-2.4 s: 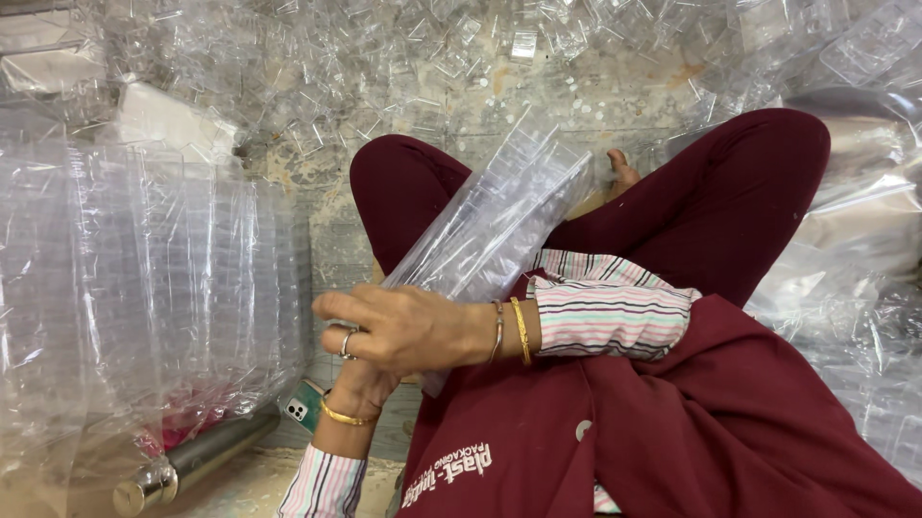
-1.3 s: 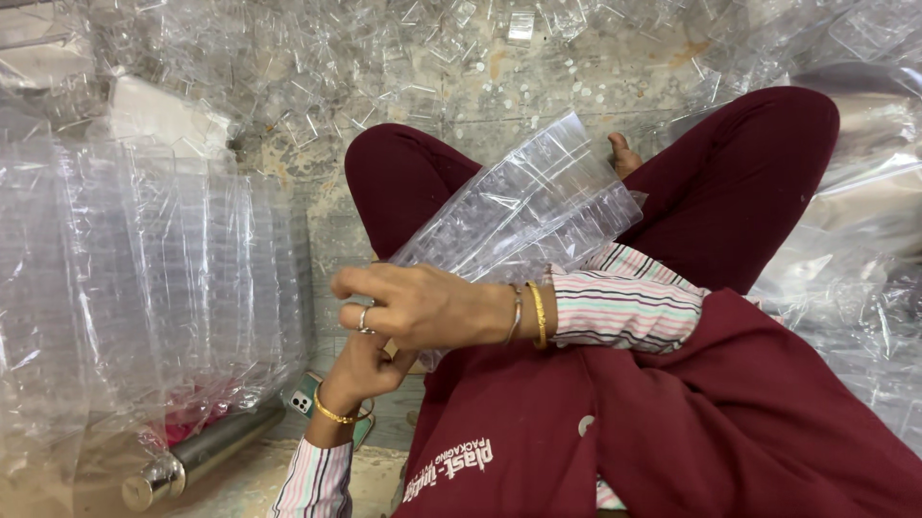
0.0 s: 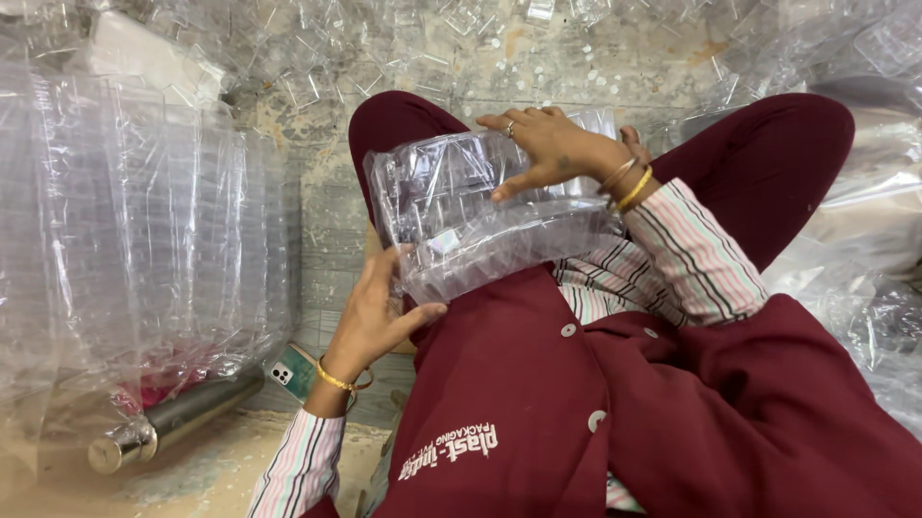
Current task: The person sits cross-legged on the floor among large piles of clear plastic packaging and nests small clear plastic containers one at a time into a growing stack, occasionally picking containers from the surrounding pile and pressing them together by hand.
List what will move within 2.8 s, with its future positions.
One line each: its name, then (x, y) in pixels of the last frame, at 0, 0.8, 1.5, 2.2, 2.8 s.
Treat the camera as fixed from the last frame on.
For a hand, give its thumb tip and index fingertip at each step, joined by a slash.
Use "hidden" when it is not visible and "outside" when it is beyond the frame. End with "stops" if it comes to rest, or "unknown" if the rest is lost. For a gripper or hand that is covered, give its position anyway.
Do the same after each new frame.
plastic-wrapped bundle of clear containers: (483, 209) (486, 223) (477, 201) (524, 176) (529, 163)
left hand: (439, 311)/(402, 249) (412, 324)/(425, 275) (422, 314)/(450, 285) (491, 260)/(452, 231) (439, 133)/(442, 127)
right hand: (496, 206)/(478, 120) (517, 194)/(515, 136) (493, 157)/(484, 100) (499, 206)/(493, 130) (533, 277)/(520, 263)

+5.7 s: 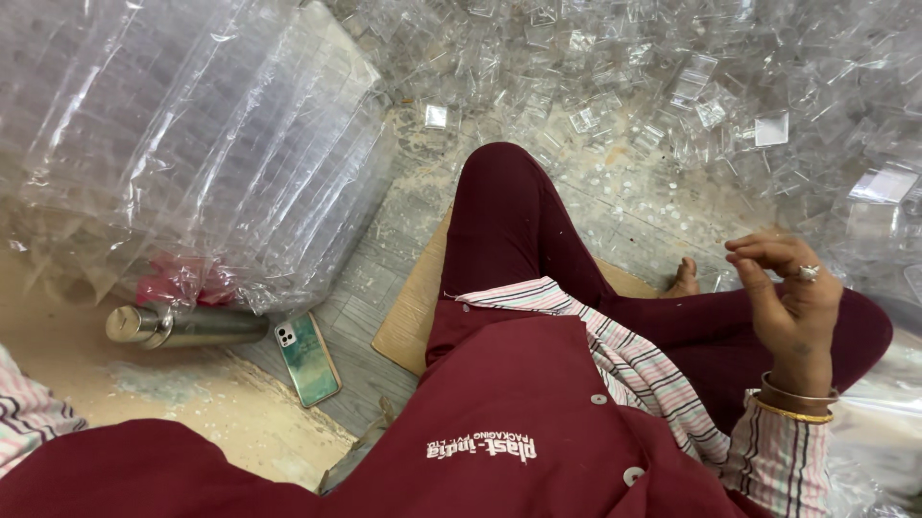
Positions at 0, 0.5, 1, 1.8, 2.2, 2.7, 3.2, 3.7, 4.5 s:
stack of nested clear containers: hidden hidden hidden hidden hidden hidden (734, 181) (692, 195) (655, 196)
right hand: (742, 258)/(742, 257) (738, 270)/(734, 260) (730, 276)/(728, 263) (729, 244)/(737, 235) (708, 242)/(717, 235) (721, 210)/(766, 178) (710, 186)/(733, 175) (705, 202)/(721, 185) (649, 201)/(703, 172)

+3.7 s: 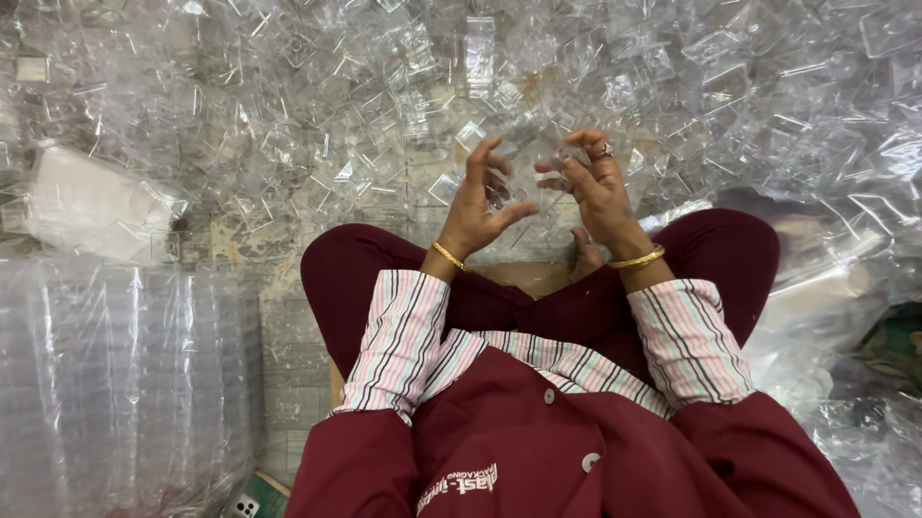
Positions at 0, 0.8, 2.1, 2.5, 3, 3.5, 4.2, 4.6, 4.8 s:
stack of nested clear containers: (547, 165) (515, 181) (522, 147) (538, 138) (524, 162) (538, 140) (511, 164) (525, 118) (567, 110)
left hand: (527, 205)/(494, 140) (470, 155)/(440, 116) (485, 141)/(475, 106) (488, 166)/(482, 135) (522, 176)/(522, 141) (424, 162)/(418, 113) (461, 117)/(412, 76) (502, 138)/(468, 90) (525, 158)/(519, 136)
right hand: (563, 168)/(569, 143) (509, 195)/(548, 130) (540, 149)/(539, 114) (548, 141)/(559, 99) (541, 157)/(523, 143) (566, 143)/(537, 140) (527, 165)/(524, 141) (545, 149)/(560, 95) (591, 125)/(599, 79)

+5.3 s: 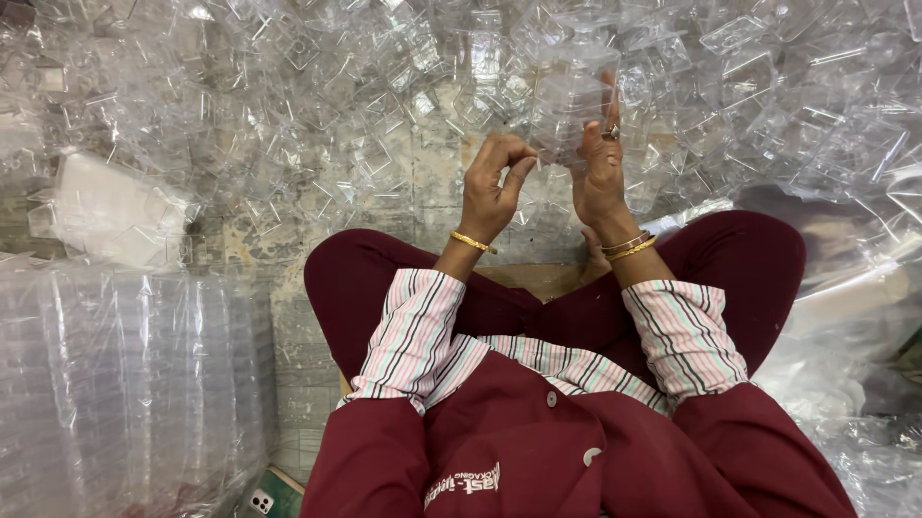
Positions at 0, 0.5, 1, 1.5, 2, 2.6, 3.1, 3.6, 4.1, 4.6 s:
stack of nested clear containers: (571, 112) (569, 108) (566, 86) (511, 141) (490, 128) stops
stack of nested clear containers: hidden hidden hidden hidden hidden (496, 224) (488, 238) (490, 223) (558, 188) (534, 196)
left hand: (532, 160)/(530, 153) (538, 162)/(532, 150) (514, 147)/(506, 113) (520, 152)/(510, 109) (502, 141)/(484, 104) (519, 151)/(477, 96) (447, 151)/(419, 122) (420, 165)/(371, 137) (422, 163)/(381, 130) (438, 185)/(455, 146)
right hand: (596, 124)/(607, 73) (594, 127)/(605, 76) (583, 128)/(605, 73) (530, 174)/(542, 115) (541, 152)/(562, 104) (515, 238)/(519, 202) (509, 256)/(482, 205) (502, 246)/(493, 198) (552, 211)/(560, 166) (537, 222)/(536, 187)

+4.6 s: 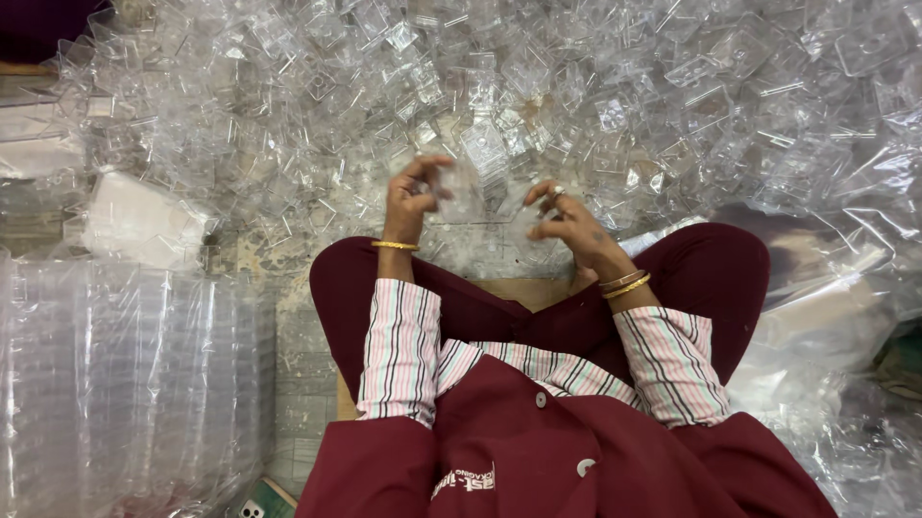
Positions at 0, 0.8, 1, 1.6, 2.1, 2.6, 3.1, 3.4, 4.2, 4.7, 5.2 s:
stack of nested clear containers: (484, 151) hidden hidden hidden hidden (460, 181) (450, 196) stops
stack of nested clear containers: (524, 213) (577, 171) (597, 166) (557, 199) (554, 199) (578, 176) (575, 178) (579, 171) (551, 164) (564, 166) (522, 192)
left hand: (437, 201)/(453, 166) (545, 76)/(531, 6) (541, 86)/(544, 23) (493, 158)/(535, 136) (486, 190)/(518, 128) (510, 250)/(542, 199) (501, 195)/(514, 181) (490, 183)/(495, 153) (550, 176)/(531, 125) (535, 288)/(568, 257) (479, 173)/(469, 145)
right hand: (527, 236)/(527, 205) (617, 159)/(581, 138) (642, 158)/(607, 133) (558, 199)/(565, 151) (555, 188)/(552, 167) (591, 164)/(593, 147) (580, 169)/(592, 143) (587, 165)/(600, 141) (567, 179)/(571, 146) (580, 169)/(587, 130) (529, 209)/(541, 158)

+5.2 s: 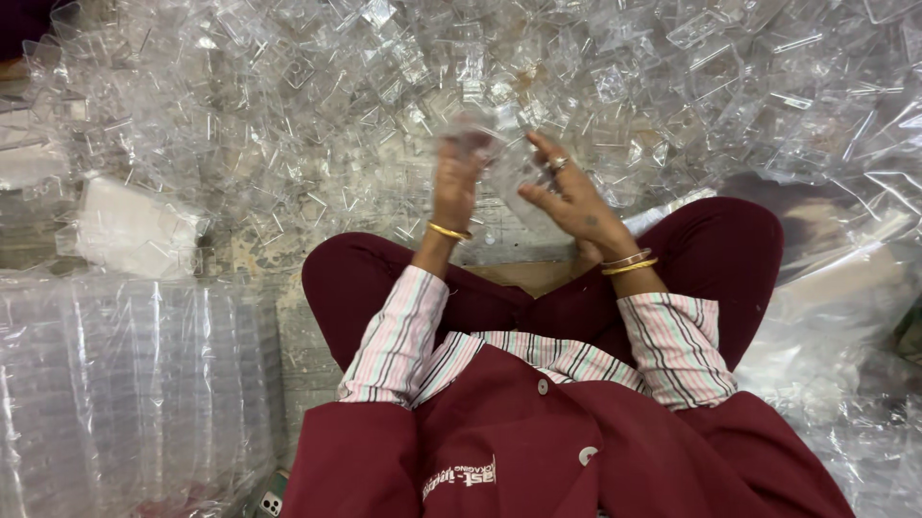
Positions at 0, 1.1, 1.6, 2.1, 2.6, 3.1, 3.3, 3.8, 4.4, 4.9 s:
stack of nested clear containers: (519, 170) (507, 231) (533, 166) (543, 161) (525, 201) (517, 189) (519, 181) (568, 168) (576, 156) (576, 156)
left hand: (472, 153)/(460, 123) (521, 197)/(520, 194) (484, 248)/(483, 226) (475, 194)/(484, 178) (526, 194)/(514, 163) (511, 190)/(498, 147) (520, 201)/(514, 154) (581, 195)/(553, 133) (395, 198)/(394, 156) (432, 210)/(435, 165)
right hand: (526, 187)/(536, 132) (507, 251)/(503, 208) (528, 185)/(540, 122) (544, 167)/(556, 111) (519, 203)/(524, 144) (534, 182)/(556, 117) (591, 162)/(618, 102) (576, 190)/(596, 149) (493, 193)/(472, 145) (480, 210)/(476, 155)

